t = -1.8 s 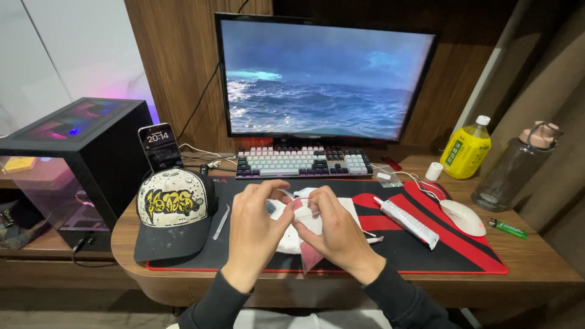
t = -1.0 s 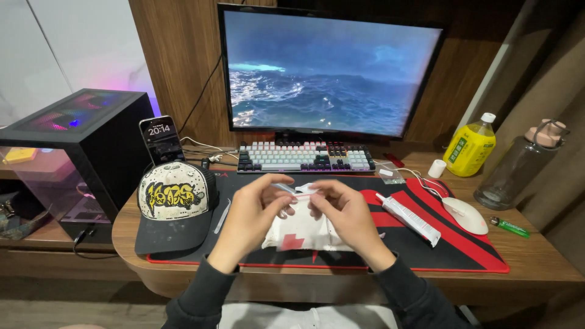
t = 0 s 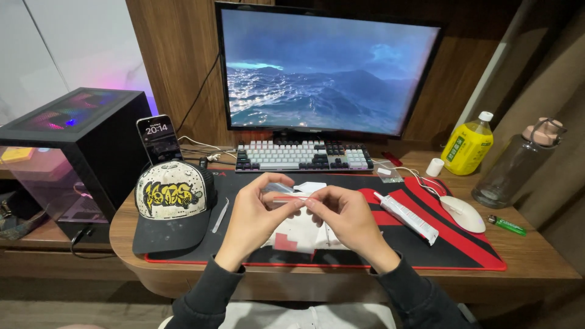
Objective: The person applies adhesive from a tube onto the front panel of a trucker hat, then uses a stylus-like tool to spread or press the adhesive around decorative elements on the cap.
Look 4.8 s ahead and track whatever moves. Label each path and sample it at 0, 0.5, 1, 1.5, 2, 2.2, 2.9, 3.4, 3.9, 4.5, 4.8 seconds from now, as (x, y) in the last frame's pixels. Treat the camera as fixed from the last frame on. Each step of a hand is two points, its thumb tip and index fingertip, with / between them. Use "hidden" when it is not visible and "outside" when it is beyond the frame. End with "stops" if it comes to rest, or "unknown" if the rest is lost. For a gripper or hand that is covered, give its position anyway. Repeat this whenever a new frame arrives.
clear zip bag with pink contents: (297, 227) (300, 233) (260, 205) (245, 208) (240, 201) stops
white stylus pen: (365, 236) (365, 236) (365, 236) (365, 236) (365, 236) (365, 236) (358, 236) (383, 228) stops
thin metal pick tool: (326, 232) (326, 232) (326, 232) (326, 232) (326, 232) (326, 232) (326, 232) (326, 232) (328, 217) (388, 223) (388, 223)
cotton swabs: hidden hidden hidden (357, 227) (368, 214) (372, 209) hidden hidden (382, 219) stops
left hand: (303, 207)/(295, 185) (306, 200)/(303, 189) (262, 176)/(266, 182) (249, 189)/(241, 169) (335, 217)/(335, 214) (353, 208)/(356, 205) (277, 233)/(262, 228) (276, 236)/(262, 232) (273, 238)/(268, 234) (274, 249)/(274, 231) (279, 254)/(273, 237)
right hand: (308, 203)/(307, 205) (312, 201)/(309, 201) (338, 186)/(334, 172) (373, 209)/(375, 200) (362, 221)/(364, 221) (381, 211)/(385, 212) (365, 246)/(359, 235) (376, 225)/(382, 220) (334, 226)/(339, 232) (310, 231)/(312, 228) (299, 224)/(299, 220)

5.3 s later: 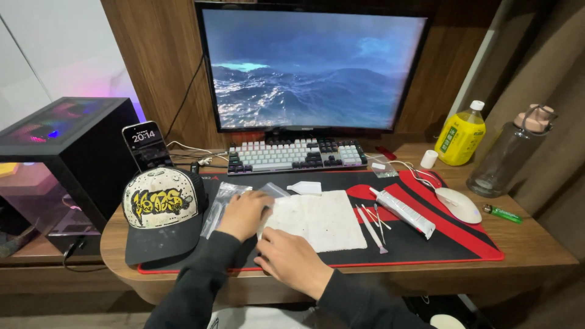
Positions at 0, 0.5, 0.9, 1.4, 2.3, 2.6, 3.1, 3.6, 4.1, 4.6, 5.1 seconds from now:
clear zip bag of black rhinestones: (271, 194) (259, 185) (253, 188) stops
white cloth: (314, 222) (311, 220) (313, 223) (302, 232) (318, 239) stops
small white plastic tray: (305, 188) (305, 188) (305, 188) (305, 188) (304, 195) (294, 193) (291, 182) (319, 210) (315, 211) (310, 208) (310, 208)
cotton swabs: (376, 217) (376, 217) (376, 217) (376, 217) (376, 217) (376, 217) (376, 217) (376, 217) (364, 209) (339, 187) (304, 214)
left hand: (268, 209)/(271, 208) (261, 190)/(255, 191) (258, 201)/(247, 205) (257, 193)/(259, 196) (280, 194)/(297, 193) (277, 200)/(275, 198) (254, 199)/(270, 192) (292, 218)/(297, 217) (293, 218)/(294, 210) (242, 209)/(237, 199) (239, 219)/(227, 209)
right hand: (258, 260)/(268, 255) (273, 254)/(273, 253) (281, 257)/(280, 255) (270, 261)/(270, 258) (352, 252)/(351, 251) (351, 251)/(353, 253) (359, 229)/(364, 239) (376, 218)/(384, 220) (366, 216)/(377, 209) (345, 201)/(352, 199) (313, 215)/(317, 214)

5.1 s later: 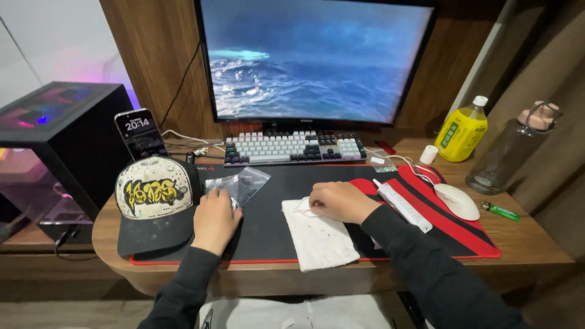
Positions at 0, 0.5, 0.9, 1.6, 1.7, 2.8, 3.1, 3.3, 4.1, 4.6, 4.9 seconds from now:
clear zip bag with pink contents: (222, 188) (224, 193) (242, 186) (253, 184) (252, 176) (306, 226) stops
clear zip bag of black rhinestones: (249, 186) (249, 186) (254, 180) (269, 176) (267, 166) (319, 225) stops
small zip bag of green rhinestones: (382, 163) (380, 160) (379, 158) (390, 161) (389, 158) (325, 228) (330, 232) (321, 226) (329, 215) stops
white stylus pen: (375, 241) (375, 241) (375, 241) (375, 241) (375, 241) (375, 241) (375, 241) (375, 241) (361, 208) (363, 191) (313, 244)
metal tweezers: hidden hidden (215, 215) (215, 215) (215, 215) (215, 215) (215, 215) (215, 215) (215, 215) (219, 205) (226, 208)
left hand: (238, 212)/(226, 202) (219, 212)/(212, 193) (244, 179)/(243, 174) (252, 185)/(246, 172) (247, 173)/(245, 159) (272, 214)/(285, 202) (312, 251)/(309, 236) (307, 238)/(302, 233) (312, 240)/(304, 236) (225, 221)/(215, 215) (214, 220)/(210, 220)
right hand: (313, 210)/(317, 209) (354, 159)/(356, 161) (384, 163)/(384, 162) (390, 173)/(395, 167) (390, 171)/(394, 165) (328, 217)/(315, 197) (326, 248)/(319, 231) (326, 240)/(316, 230) (369, 217)/(368, 211) (369, 210)/(365, 196) (328, 245)/(319, 240)

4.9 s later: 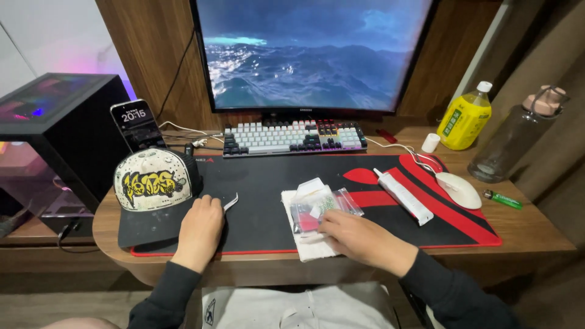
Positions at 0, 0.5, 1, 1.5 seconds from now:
white stylus pen: (317, 239) (337, 234) stops
metal tweezers: (229, 203) (326, 232) hidden hidden
white adhesive tube: (404, 196) (404, 196) (392, 189) (311, 201)
left hand: (218, 214)/(214, 214) (317, 238)/(312, 235) (313, 243)/(316, 250) (331, 258)/(318, 254)
right hand: (332, 238)/(323, 233) (344, 235)/(346, 230) (395, 204)/(400, 189) (323, 216)/(313, 191)

